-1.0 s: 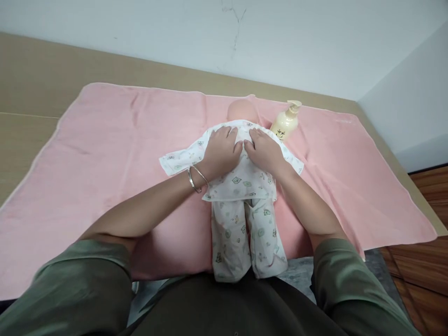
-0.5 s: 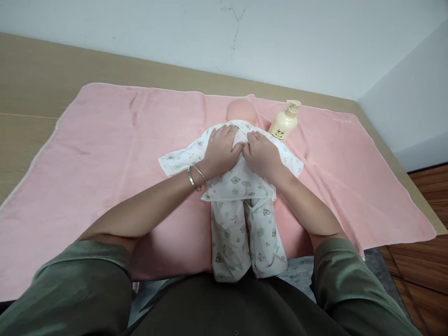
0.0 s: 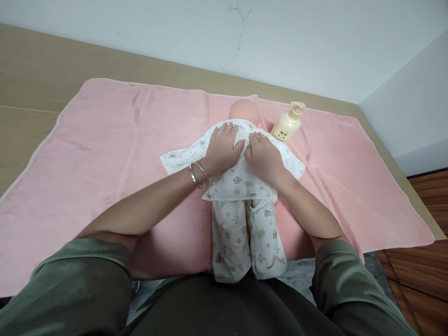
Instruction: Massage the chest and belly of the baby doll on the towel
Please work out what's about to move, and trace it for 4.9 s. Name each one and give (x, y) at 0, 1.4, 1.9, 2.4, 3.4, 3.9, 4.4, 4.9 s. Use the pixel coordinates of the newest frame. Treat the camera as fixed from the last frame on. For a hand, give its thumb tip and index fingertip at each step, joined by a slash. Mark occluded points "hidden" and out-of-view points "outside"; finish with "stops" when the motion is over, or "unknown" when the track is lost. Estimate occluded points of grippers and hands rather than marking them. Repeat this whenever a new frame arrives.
left hand: (241, 140)/(238, 127) (242, 142)/(242, 131) (243, 145)/(244, 135) (245, 149)/(245, 136) (240, 141)/(241, 129) (240, 141)/(242, 129) (240, 142)/(242, 133) (241, 142)/(240, 130)

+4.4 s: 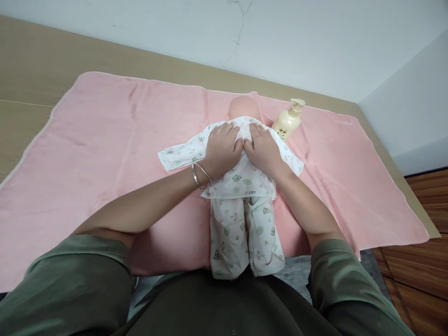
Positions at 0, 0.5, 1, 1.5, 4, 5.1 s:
left hand: (239, 140)/(241, 130) (240, 139)/(239, 127) (238, 139)/(239, 128) (238, 140)/(240, 126) (248, 135)/(255, 126) (240, 141)/(241, 129)
right hand: (247, 140)/(250, 125) (246, 146)/(251, 135) (249, 139)/(245, 123) (247, 140)/(244, 127) (241, 146)/(234, 118) (247, 136)/(253, 123)

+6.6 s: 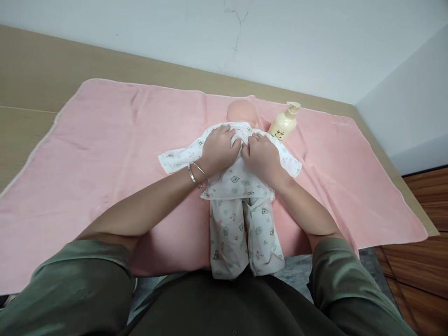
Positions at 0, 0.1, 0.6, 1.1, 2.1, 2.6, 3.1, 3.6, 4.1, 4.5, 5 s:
left hand: (237, 140)/(238, 138) (238, 140)/(238, 134) (239, 142)/(239, 132) (238, 140)/(237, 129) (238, 140)/(242, 138) (238, 140)/(240, 130) (239, 141)/(239, 130) (239, 142)/(237, 131) (238, 138)/(238, 129) (240, 147)/(240, 134) (241, 148)/(243, 135)
right hand: (245, 143)/(246, 142) (245, 141)/(247, 138) (244, 142)/(248, 127) (244, 147)/(246, 135) (245, 141)/(248, 129) (245, 141)/(248, 127) (245, 143)/(247, 126) (246, 146)/(242, 134) (244, 147)/(243, 133) (249, 142)/(251, 130) (248, 138)/(245, 132)

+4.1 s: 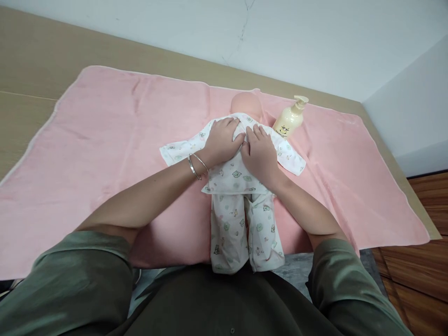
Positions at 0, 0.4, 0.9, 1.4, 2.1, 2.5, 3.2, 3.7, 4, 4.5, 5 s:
left hand: (242, 133)/(242, 123) (243, 142)/(244, 129) (244, 143)/(246, 129) (242, 138)/(245, 124) (242, 138)/(244, 123) (241, 136)/(242, 124) (239, 136)/(242, 124) (242, 138)/(242, 124) (265, 113)/(263, 108) (280, 77)/(295, 93) (268, 128)/(280, 122)
right hand: (248, 142)/(247, 127) (253, 137)/(255, 125) (252, 133)/(249, 126) (250, 139)/(246, 123) (250, 137)/(250, 122) (253, 132)/(256, 118) (247, 139)/(242, 126) (248, 140)/(243, 126) (274, 119)/(272, 98) (287, 114)/(290, 95) (284, 109)/(286, 95)

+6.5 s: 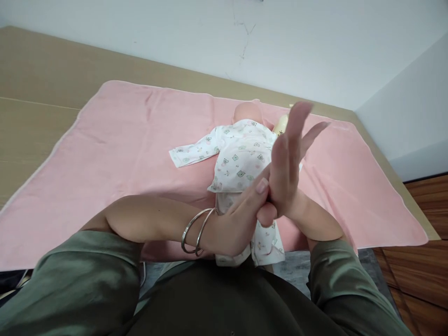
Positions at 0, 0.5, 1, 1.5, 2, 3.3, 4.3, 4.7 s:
left hand: (258, 185)/(292, 148) (240, 135)/(243, 124) (241, 140)/(243, 128) (239, 141)/(243, 130) (241, 140)/(244, 130) (244, 138)/(247, 132) (241, 143)/(245, 131) (241, 141)/(244, 131)
right hand: (220, 198)/(231, 138) (245, 146)/(239, 134) (247, 146)/(244, 134) (243, 151)/(239, 135) (250, 145)/(255, 134) (250, 142)/(250, 138) (248, 143)/(248, 130) (249, 142)/(247, 135)

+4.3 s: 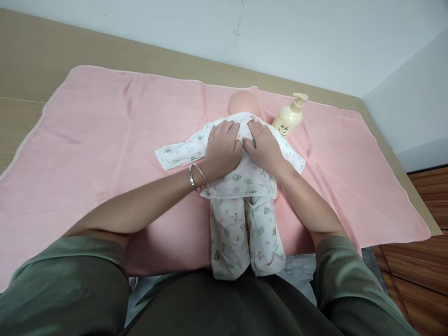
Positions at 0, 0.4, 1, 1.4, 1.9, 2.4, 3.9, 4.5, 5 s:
right hand: (246, 140)/(245, 123) (247, 139)/(244, 130) (247, 141)/(246, 131) (247, 138)/(248, 138) (245, 136)/(249, 125) (247, 136)/(250, 125) (247, 138)/(250, 136) (248, 137)/(251, 123) (247, 145)/(249, 130)

